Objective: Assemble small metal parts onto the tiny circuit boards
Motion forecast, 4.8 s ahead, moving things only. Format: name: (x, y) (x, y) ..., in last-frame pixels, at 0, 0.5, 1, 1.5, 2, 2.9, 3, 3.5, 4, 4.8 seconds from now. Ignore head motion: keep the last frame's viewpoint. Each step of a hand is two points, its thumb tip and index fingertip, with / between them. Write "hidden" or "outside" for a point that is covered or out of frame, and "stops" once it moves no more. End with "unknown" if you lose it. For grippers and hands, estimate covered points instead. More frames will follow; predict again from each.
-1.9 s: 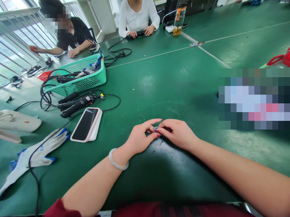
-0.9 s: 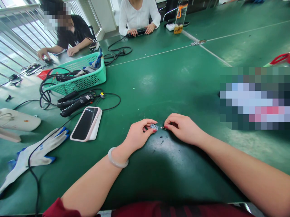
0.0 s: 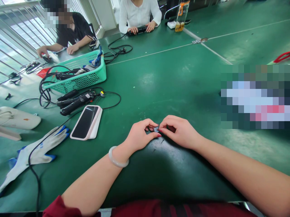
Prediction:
right hand: (161, 129)/(160, 131) (161, 129)/(160, 132) (161, 129)/(159, 131) (160, 129)/(160, 130) (162, 137)/(161, 135) (160, 128)/(161, 129) (160, 128)/(161, 129) (162, 128)/(159, 129) (165, 128)/(165, 128) (164, 125)/(165, 128)

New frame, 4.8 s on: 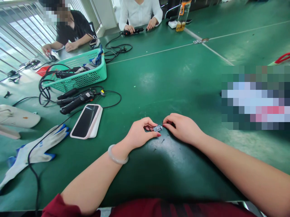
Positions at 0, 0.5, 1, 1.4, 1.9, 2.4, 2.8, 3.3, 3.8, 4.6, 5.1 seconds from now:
tiny circuit board: (158, 128) (158, 129) (156, 130) (157, 127) (156, 126) (137, 120) (125, 117) (113, 113) (151, 119) stops
left hand: (162, 135)/(156, 128) (161, 136)/(157, 129) (161, 136)/(157, 130) (160, 133)/(157, 126) (159, 127)/(160, 121) (132, 115)/(135, 110) (110, 113)/(113, 112) (114, 112)/(115, 110) (149, 119)/(153, 114) (149, 120)/(152, 116) (151, 123)/(154, 117)
right hand: (165, 125)/(165, 127) (164, 124)/(164, 128) (161, 128)/(159, 131) (162, 129)/(160, 125) (159, 129)/(160, 128) (162, 125)/(164, 126) (165, 120)/(168, 124) (166, 120)/(168, 124) (159, 129)/(157, 120) (166, 133)/(159, 122) (164, 127)/(158, 127)

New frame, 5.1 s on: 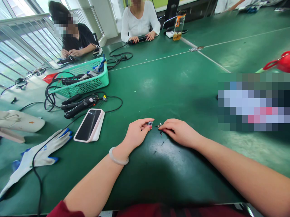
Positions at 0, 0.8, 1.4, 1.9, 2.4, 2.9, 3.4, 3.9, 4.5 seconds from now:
tiny circuit board: (150, 124) (153, 126) (157, 128) (157, 129) (157, 129) (151, 126) (150, 125) stops
left hand: (151, 126)/(154, 121) (153, 129)/(156, 122) (157, 133)/(160, 125) (157, 132)/(161, 125) (157, 133)/(161, 125) (152, 129)/(156, 123) (151, 126)/(154, 122) stops

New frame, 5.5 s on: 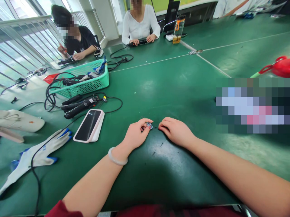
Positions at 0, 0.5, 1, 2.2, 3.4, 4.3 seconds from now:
tiny circuit board: (149, 125) (150, 126) (149, 126) (152, 129) stops
left hand: (150, 127)/(153, 123) (150, 128)/(153, 124) (150, 127)/(153, 123) (155, 134)/(152, 128) (156, 135)/(152, 130) (156, 136)/(153, 131)

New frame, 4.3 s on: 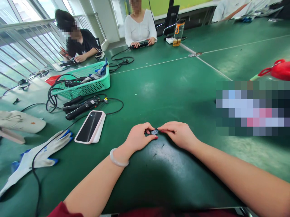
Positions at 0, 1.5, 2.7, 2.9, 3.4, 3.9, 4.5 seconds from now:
right hand: (163, 129)/(158, 131) (160, 134)/(157, 136) (162, 130)/(161, 132) (161, 129)/(162, 132) (163, 128)/(162, 131) (159, 133)/(157, 134) (159, 134)/(158, 136)

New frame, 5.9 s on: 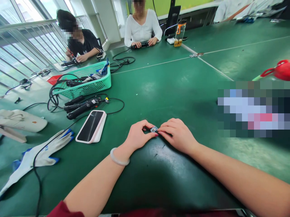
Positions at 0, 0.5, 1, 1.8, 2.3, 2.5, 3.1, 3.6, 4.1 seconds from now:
left hand: (158, 134)/(154, 129) (160, 136)/(156, 131) (159, 135)/(155, 131) (159, 137)/(153, 131) (159, 138)/(153, 131) (159, 138)/(153, 131) (159, 140)/(153, 132) (158, 136)/(154, 130) (159, 136)/(154, 131)

